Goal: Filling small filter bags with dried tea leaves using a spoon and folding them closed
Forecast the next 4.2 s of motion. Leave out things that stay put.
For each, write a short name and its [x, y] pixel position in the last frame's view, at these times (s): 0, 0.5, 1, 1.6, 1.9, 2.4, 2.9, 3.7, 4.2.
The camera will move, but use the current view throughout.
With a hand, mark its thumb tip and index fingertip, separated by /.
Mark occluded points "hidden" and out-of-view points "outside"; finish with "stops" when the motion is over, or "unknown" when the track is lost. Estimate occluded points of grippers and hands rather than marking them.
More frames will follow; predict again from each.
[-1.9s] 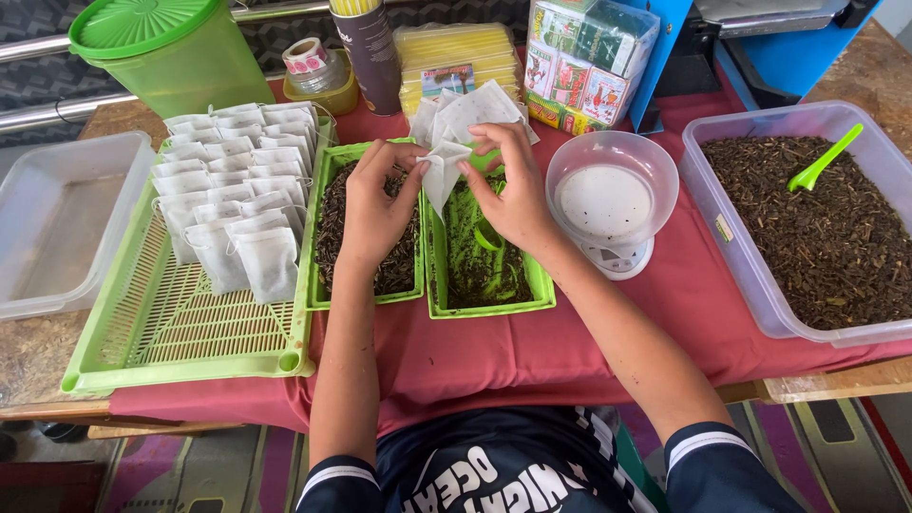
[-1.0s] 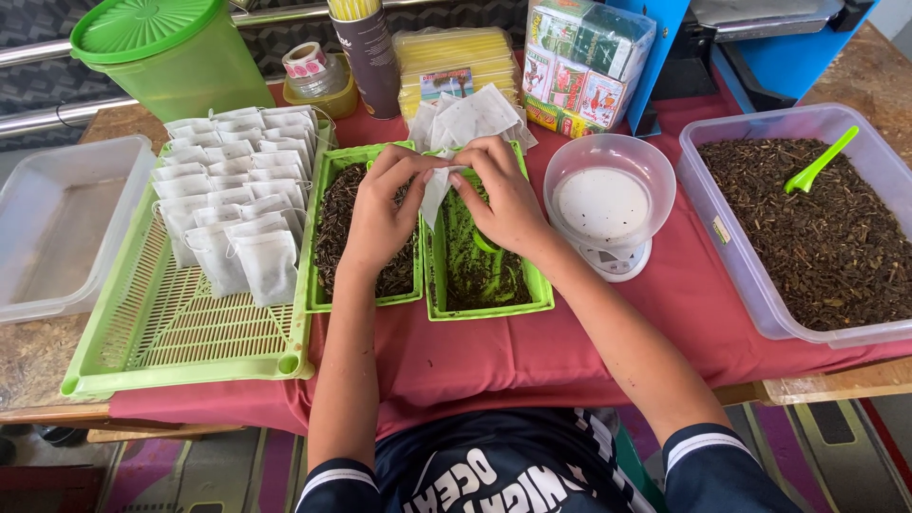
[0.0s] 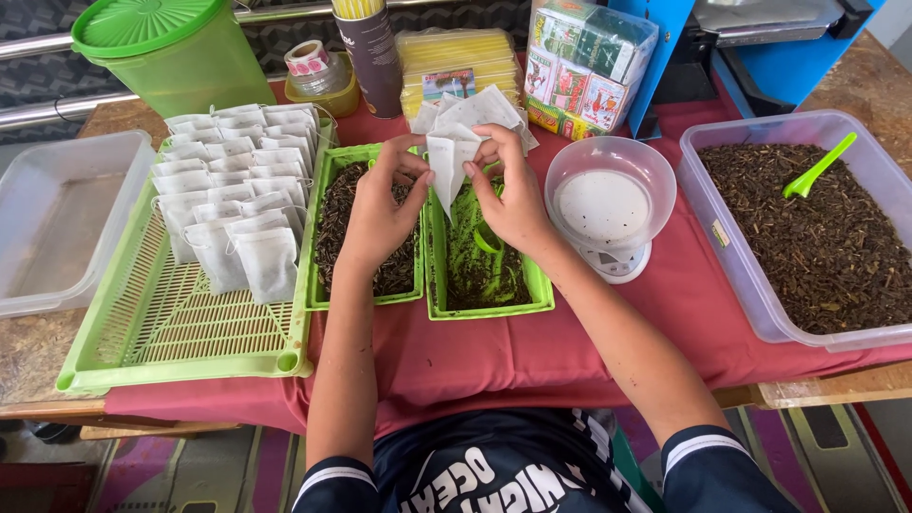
white filter bag: [449, 168] [447, 168] [439, 148] [442, 150] [443, 153] [443, 166] [438, 178] [413, 153] [419, 162]
left hand: [431, 177]/[425, 140] [431, 176]/[423, 138] [409, 161]/[402, 133] [434, 179]/[419, 144] [434, 178]/[428, 170] [434, 177]/[429, 152] [428, 167]/[422, 164] [383, 151]/[378, 153] [403, 153]/[397, 152]
right hand: [471, 164]/[478, 127] [453, 184]/[490, 103] [471, 163]/[478, 114] [475, 157]/[473, 131] [468, 163]/[465, 145] [461, 168]/[457, 166] [455, 180]/[453, 153] [447, 193]/[454, 194] [456, 180]/[447, 162]

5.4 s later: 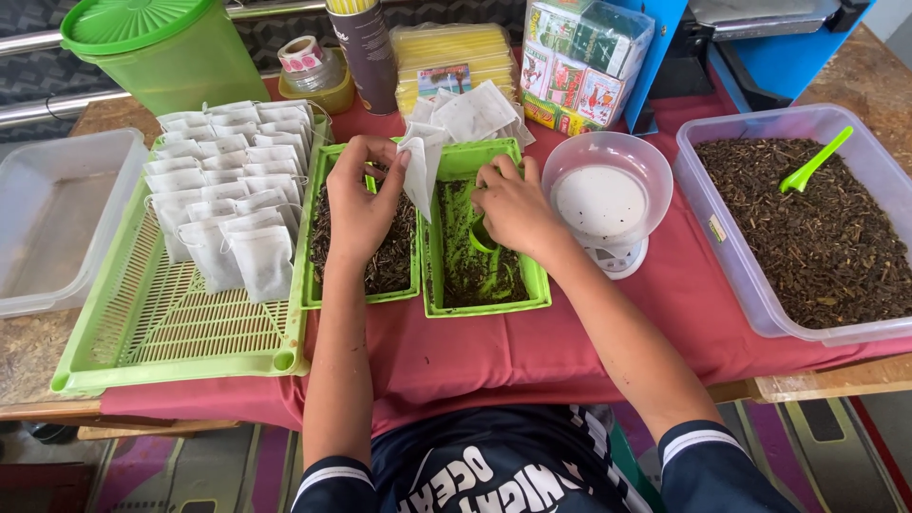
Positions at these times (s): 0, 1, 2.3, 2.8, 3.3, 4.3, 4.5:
white filter bag: [420, 167] [313, 138] [313, 139] [316, 148] [328, 156] stops
green plastic spoon: [370, 185] [370, 185] [365, 142] [363, 160] [368, 160] [397, 150] [403, 156]
left hand: [406, 153]/[396, 153] [282, 134]/[279, 138] [280, 130]/[277, 130] [287, 137]/[289, 133] [305, 140]/[306, 138] [310, 152]/[318, 138] [311, 155]/[318, 137]
right hand: [490, 213]/[482, 215] [400, 186]/[391, 158] [384, 124]/[376, 121] [372, 144]/[367, 147] [369, 146]/[365, 149] [418, 111]/[413, 117] [422, 117]/[417, 122]

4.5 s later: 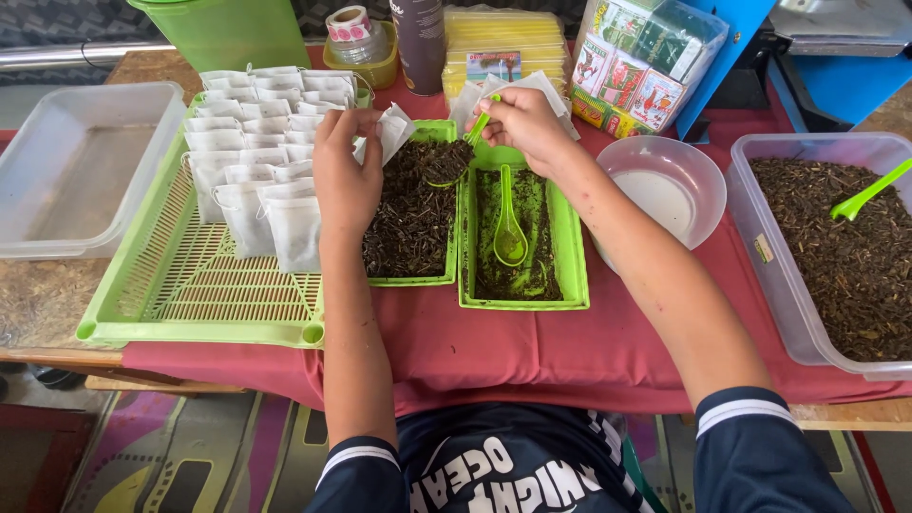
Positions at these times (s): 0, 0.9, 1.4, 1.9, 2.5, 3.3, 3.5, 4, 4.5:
white filter bag: [389, 133] [390, 141] [397, 149] [393, 149] [397, 148] [400, 145] [401, 147] [398, 146] [391, 146]
green plastic spoon: [466, 145] [459, 136] [454, 111] [438, 111] [438, 113] [424, 98] [422, 100] [412, 101] [396, 116]
left hand: [369, 134]/[379, 117] [372, 143]/[383, 128] [379, 146]/[395, 128] [388, 140]/[391, 132] [421, 155]/[400, 117] [432, 154]/[397, 102] [429, 162]/[397, 99] [423, 159]/[393, 100] [411, 154]/[386, 103]
right hand: [480, 107]/[474, 111] [483, 100]/[479, 105] [480, 77]/[471, 79] [447, 85]/[442, 87] [449, 81]/[444, 87] [420, 73]/[420, 77] [421, 74]/[419, 80] [408, 72]/[410, 79] [390, 101]/[388, 101]

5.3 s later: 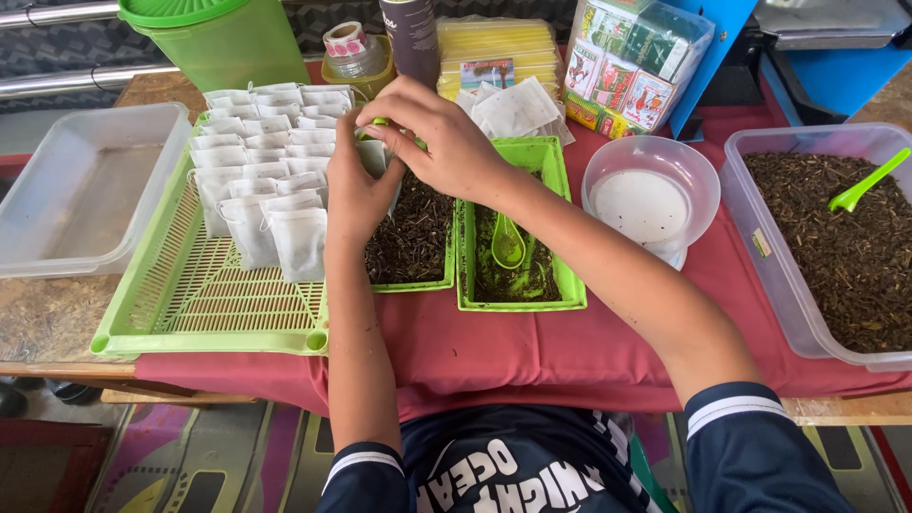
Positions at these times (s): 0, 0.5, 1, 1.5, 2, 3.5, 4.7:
green plastic spoon: [382, 130] [406, 78] [413, 137] [410, 150] [421, 155] [425, 149] [402, 95]
right hand: [374, 126]/[358, 122] [435, 46]/[429, 37] [414, 119]/[412, 118] [414, 124]/[413, 127] [429, 126]/[422, 127] [450, 108]/[445, 118] [418, 39]/[420, 52]

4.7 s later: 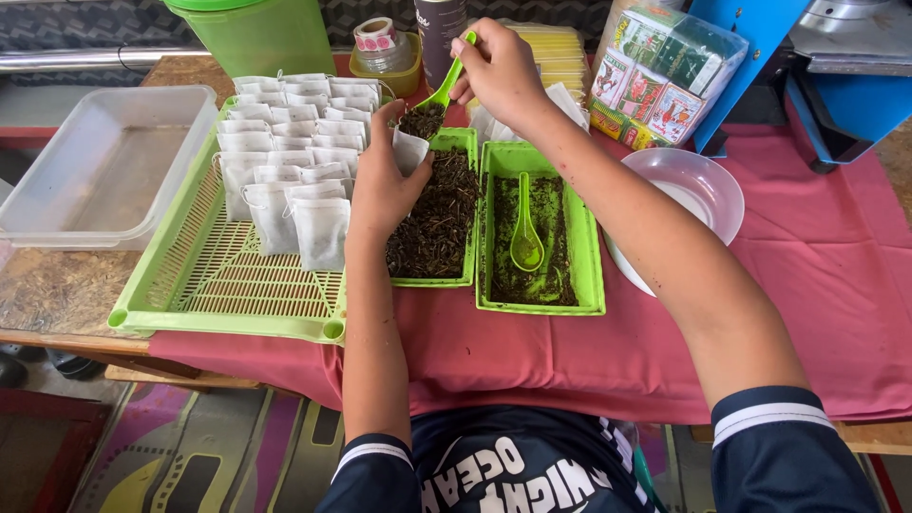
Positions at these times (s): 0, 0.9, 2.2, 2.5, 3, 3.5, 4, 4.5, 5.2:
white filter bag: [409, 152] [407, 153] [405, 154] [402, 155] [404, 160] [468, 171] [510, 165] [524, 163] [506, 186]
green plastic spoon: [440, 97] [427, 103] [440, 77] [460, 127] [432, 166] stops
left hand: [427, 158]/[401, 106] [426, 156]/[397, 102] [421, 154]/[391, 100] [418, 156]/[391, 101] [403, 149]/[384, 95] [457, 137]/[453, 87] [511, 180]/[502, 158] [518, 192]/[506, 174] [503, 161]/[504, 162]
right hand: [455, 42]/[456, 55] [427, 78]/[426, 74] [484, 44]/[477, 40] [488, 95]/[483, 97] [451, 163]/[453, 147] [478, 197]/[472, 181] [511, 192]/[520, 174] [526, 184]/[526, 161] [518, 191]/[516, 160]

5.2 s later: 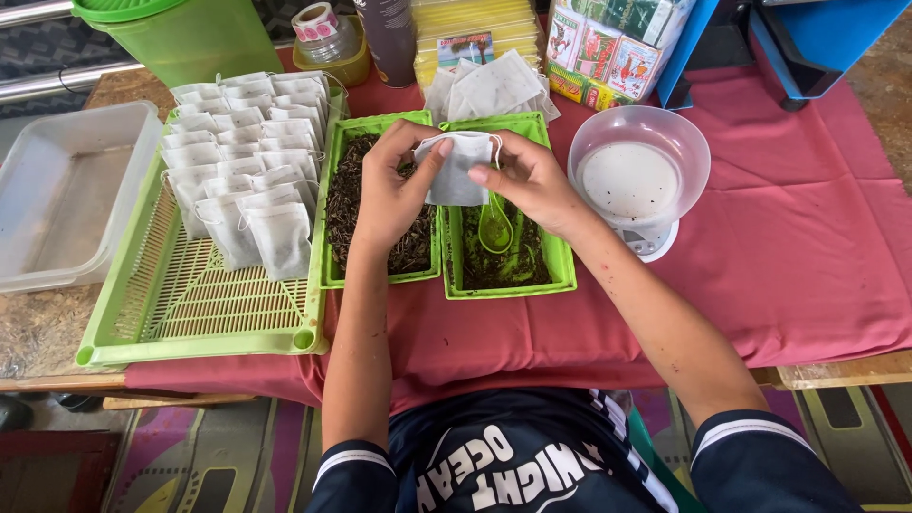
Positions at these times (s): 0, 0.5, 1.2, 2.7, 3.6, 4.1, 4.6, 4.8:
white filter bag: [456, 168] [462, 172] [443, 179] [413, 135] [401, 128] [400, 133] [430, 75] [397, 87]
left hand: [447, 143]/[449, 144] [452, 148]/[447, 149] [405, 124]/[410, 108] [346, 121]/[354, 113] [339, 122]/[346, 117] [336, 120]/[344, 116] [401, 127]/[392, 109] [417, 133]/[411, 111]
right hand: [470, 171]/[465, 139] [485, 150]/[478, 142] [469, 183]/[466, 155] [431, 133]/[441, 114] [421, 129]/[442, 116] [422, 132]/[439, 119] [456, 96]/[459, 96] [431, 99]/[436, 104]

